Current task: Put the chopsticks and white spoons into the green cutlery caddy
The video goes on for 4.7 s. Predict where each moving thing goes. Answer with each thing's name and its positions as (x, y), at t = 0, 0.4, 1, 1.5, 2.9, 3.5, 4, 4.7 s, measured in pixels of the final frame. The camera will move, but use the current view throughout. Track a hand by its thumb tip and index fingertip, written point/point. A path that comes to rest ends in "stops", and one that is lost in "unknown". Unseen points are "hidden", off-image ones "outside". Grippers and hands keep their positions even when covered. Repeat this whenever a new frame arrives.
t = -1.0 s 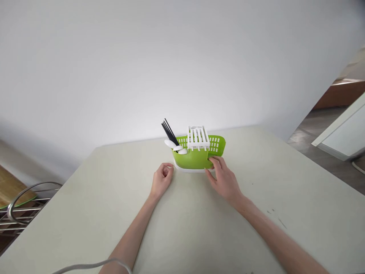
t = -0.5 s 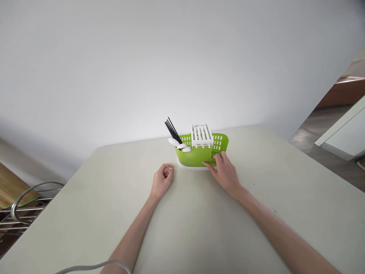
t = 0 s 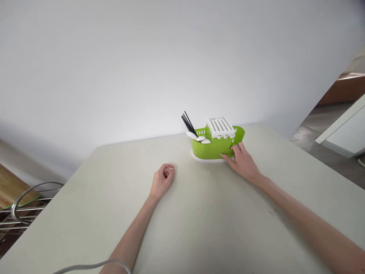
green cutlery caddy with chopsticks and spoons: (217, 143) (225, 143) (230, 142) stops
left hand: (174, 169)/(174, 170) (165, 173)/(166, 173) (158, 175)/(159, 175) (159, 176)/(160, 176) (163, 183)/(166, 182) stops
right hand: (223, 155)/(229, 154) (232, 155)/(242, 152) (240, 161)/(253, 146) (226, 180)/(223, 184) stops

